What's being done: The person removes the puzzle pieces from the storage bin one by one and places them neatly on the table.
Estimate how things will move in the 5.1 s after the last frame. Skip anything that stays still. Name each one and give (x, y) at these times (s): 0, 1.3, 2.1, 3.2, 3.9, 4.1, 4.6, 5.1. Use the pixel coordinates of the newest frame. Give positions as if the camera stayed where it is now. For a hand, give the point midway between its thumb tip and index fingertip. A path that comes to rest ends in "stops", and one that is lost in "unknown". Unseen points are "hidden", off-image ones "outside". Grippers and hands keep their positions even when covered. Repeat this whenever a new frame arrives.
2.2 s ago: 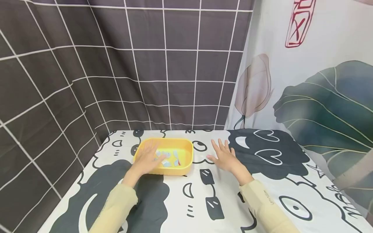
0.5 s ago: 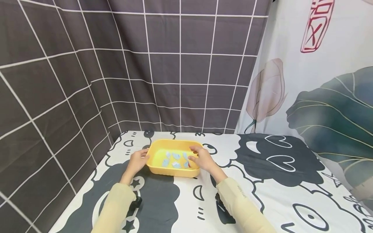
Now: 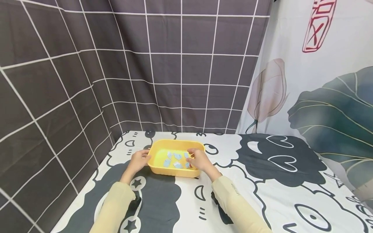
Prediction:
light blue puzzle piece with red edge: (188, 165) hidden (188, 167) (184, 161) (199, 149) (210, 148) (214, 160) (209, 164)
right hand: (189, 156) (188, 163) (188, 166) (185, 162) (203, 146) (214, 145) (217, 159) (212, 163)

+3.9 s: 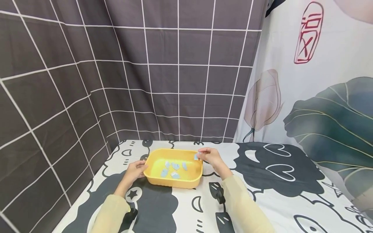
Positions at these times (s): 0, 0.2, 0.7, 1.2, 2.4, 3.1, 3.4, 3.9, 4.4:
light blue puzzle piece with red edge: (196, 157) (208, 156) (212, 168) (207, 173) stops
right hand: (200, 154) (211, 153) (214, 168) (210, 172) (206, 155) (182, 163) (177, 170) (176, 175) (177, 175)

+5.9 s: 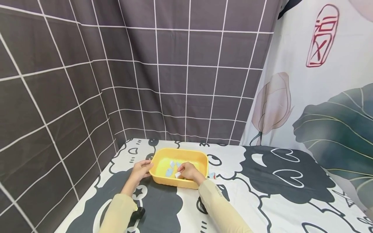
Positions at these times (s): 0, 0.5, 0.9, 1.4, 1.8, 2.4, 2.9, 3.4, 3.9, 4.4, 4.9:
light blue and white puzzle piece: (178, 175) (178, 171) (185, 164) (205, 157) (218, 162) (223, 177) stops
right hand: (180, 177) (178, 171) (187, 162) (209, 154) (222, 161) (226, 175) (226, 177) (224, 166) (212, 157) (191, 162) (177, 167)

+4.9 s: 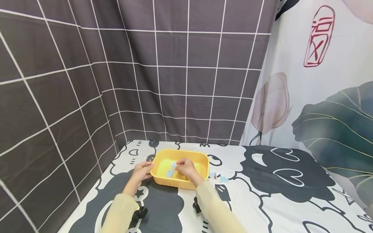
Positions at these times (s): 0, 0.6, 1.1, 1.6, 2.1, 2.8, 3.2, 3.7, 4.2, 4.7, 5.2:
long light blue puzzle piece: (170, 173) (170, 173) (170, 174) (170, 174) (170, 174) (177, 166) (192, 155) (217, 154) (232, 169) (233, 177) (233, 177)
right hand: (178, 168) (171, 173) (172, 175) (172, 177) (173, 176) (182, 164) (198, 153) (224, 153) (238, 167) (239, 175) (240, 175)

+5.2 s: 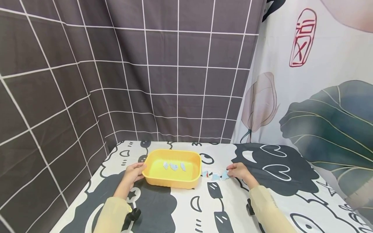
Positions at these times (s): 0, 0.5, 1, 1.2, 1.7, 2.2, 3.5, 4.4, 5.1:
narrow light blue puzzle piece: (183, 167) (183, 167) (183, 167) (183, 167) (183, 167) (182, 166) (180, 158) (226, 159) (233, 174)
right hand: (231, 173) (224, 166) (205, 157) (197, 156) (183, 160) (185, 170) (184, 161) (227, 162) (239, 177)

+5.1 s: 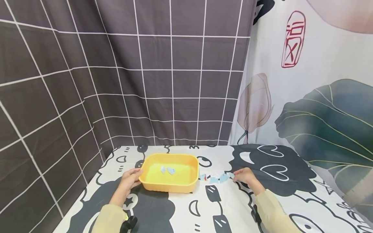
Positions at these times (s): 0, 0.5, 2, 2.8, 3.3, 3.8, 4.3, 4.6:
small light blue puzzle piece: (171, 171) (171, 171) (171, 171) (170, 170) (169, 168) (173, 163) (196, 155) (220, 160)
right hand: (237, 179) (234, 173) (176, 169) (173, 172) (172, 171) (175, 165) (198, 157) (222, 162)

